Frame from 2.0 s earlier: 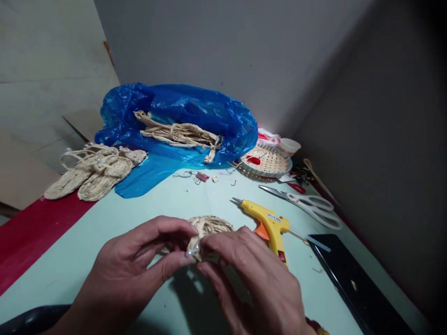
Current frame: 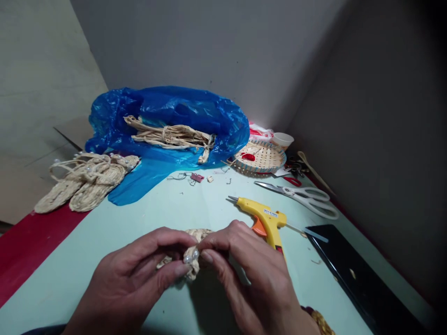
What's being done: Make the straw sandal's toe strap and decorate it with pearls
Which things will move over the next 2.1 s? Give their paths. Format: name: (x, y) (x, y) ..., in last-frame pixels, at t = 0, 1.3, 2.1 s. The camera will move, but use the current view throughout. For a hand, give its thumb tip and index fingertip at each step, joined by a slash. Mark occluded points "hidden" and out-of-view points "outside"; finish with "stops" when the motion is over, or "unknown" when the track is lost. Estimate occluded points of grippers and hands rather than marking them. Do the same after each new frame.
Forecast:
left hand: (187, 254)/(193, 243) (191, 255)/(199, 246) (198, 250)/(193, 242)
right hand: (209, 254)/(193, 256) (218, 256)/(216, 277) (207, 253)/(206, 264)

